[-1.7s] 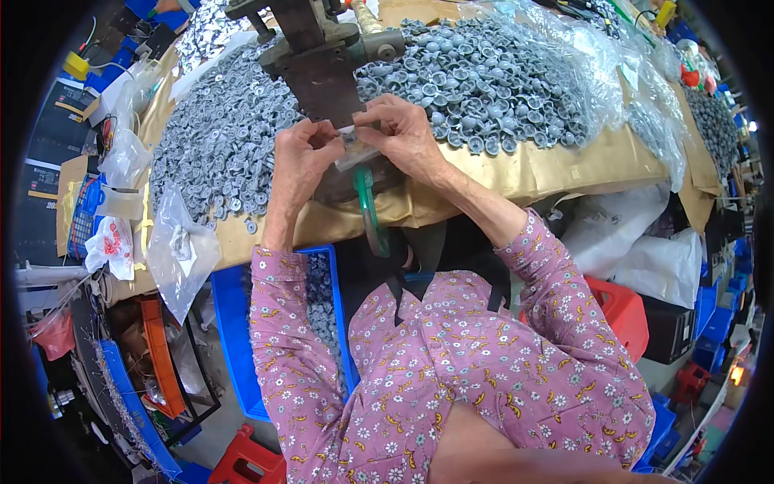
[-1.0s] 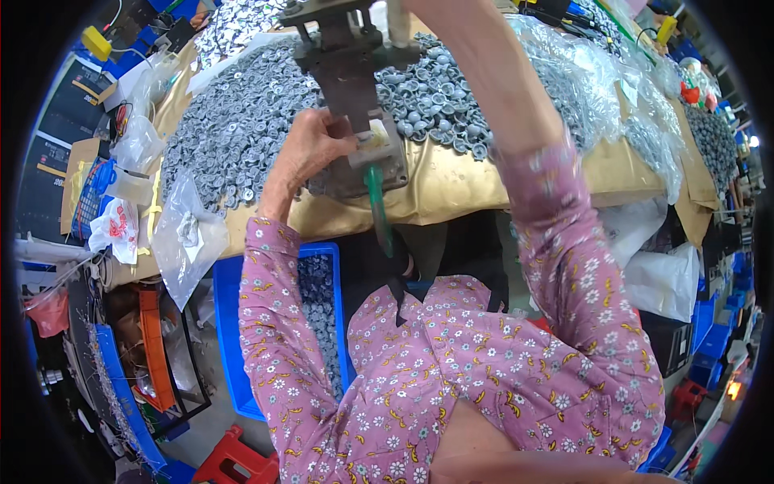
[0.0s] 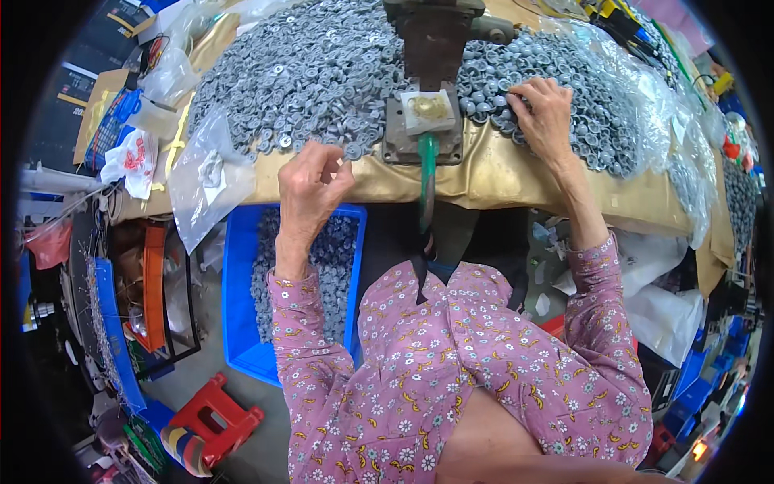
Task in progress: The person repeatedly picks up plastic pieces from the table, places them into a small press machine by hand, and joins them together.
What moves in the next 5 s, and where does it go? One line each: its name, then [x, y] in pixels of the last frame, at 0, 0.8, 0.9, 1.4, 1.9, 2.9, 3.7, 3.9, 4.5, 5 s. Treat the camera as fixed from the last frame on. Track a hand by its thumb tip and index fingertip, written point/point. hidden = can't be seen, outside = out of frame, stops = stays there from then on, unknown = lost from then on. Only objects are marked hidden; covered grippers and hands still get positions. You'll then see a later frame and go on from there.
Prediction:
grey plastic disc: hidden [294, 158] [287, 164] [330, 164] [331, 162] [417, 101] [394, 110] [291, 181] hidden hidden
grey plastic cap: hidden [456, 92] [438, 95] [422, 104] [421, 105] hidden hidden hidden hidden hidden
left hand: [342, 162]/[338, 158] [300, 167]/[285, 159] [295, 170]/[286, 162] [332, 168]/[326, 167] [326, 170]/[321, 164] [406, 109]/[400, 105] [380, 118]/[377, 114] [281, 189]/[280, 191] [331, 150]/[324, 149] [327, 164]/[320, 168]
right hand: [512, 97]/[513, 93] [462, 99]/[470, 92] [442, 103]/[447, 87] [433, 112]/[433, 102] [435, 123]/[436, 104] outside [484, 2]/[483, 2] [516, 92]/[521, 88] [518, 94]/[519, 89] [507, 73]/[512, 73]

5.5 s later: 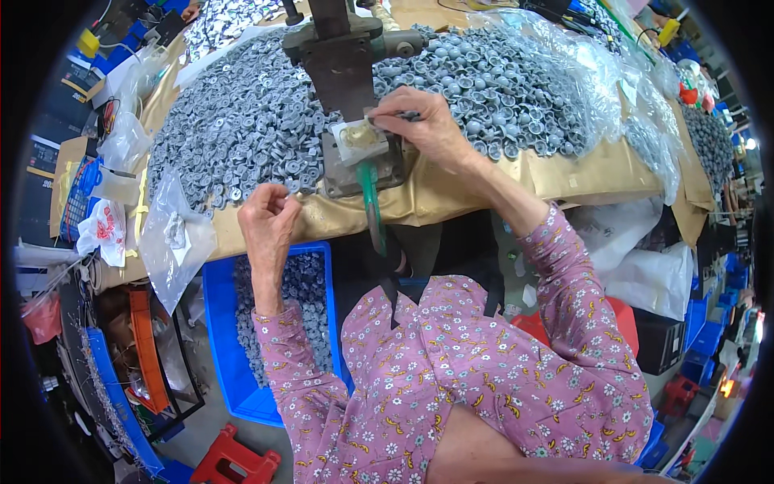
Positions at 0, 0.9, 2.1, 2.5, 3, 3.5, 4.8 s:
grey plastic disc: [293, 197] [349, 133] [355, 131] [244, 257] hidden hidden hidden
grey plastic cap: [369, 120] [357, 133] hidden hidden hidden hidden hidden
grey plastic disc: hidden hidden hidden hidden hidden [283, 195] [344, 137]
grey plastic cap: hidden hidden hidden hidden [403, 99] [353, 134] [351, 137]
left hand: [291, 199]/[287, 198] [340, 138]/[337, 136] [346, 143]/[342, 135] [240, 265]/[236, 266] [292, 188]/[284, 192] [284, 200]/[271, 203] [335, 141]/[332, 135]
right hand: [377, 124]/[372, 115] [369, 130]/[362, 123] outside [462, 74]/[463, 67] [408, 99]/[406, 92] [359, 134]/[365, 119] [369, 145]/[362, 129]

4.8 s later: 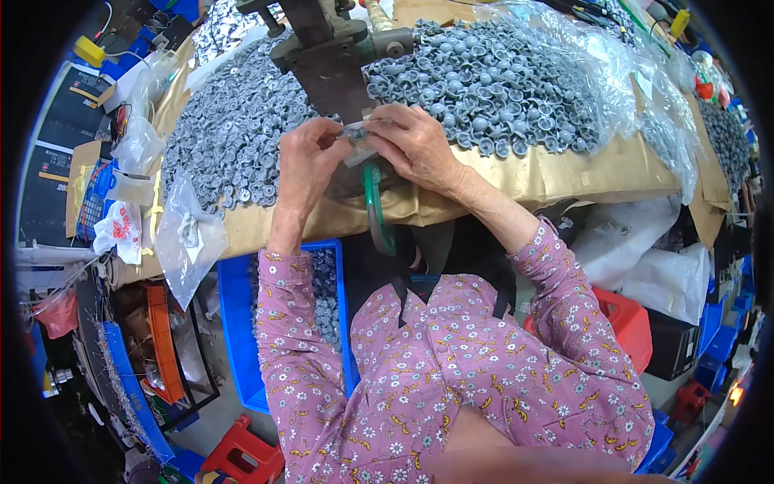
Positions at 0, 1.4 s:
grey plastic disc: [351, 134] [334, 139]
left hand: [342, 139]/[339, 133] [331, 156]/[327, 150]
right hand: [375, 142]/[368, 126] [388, 1]/[389, 0]

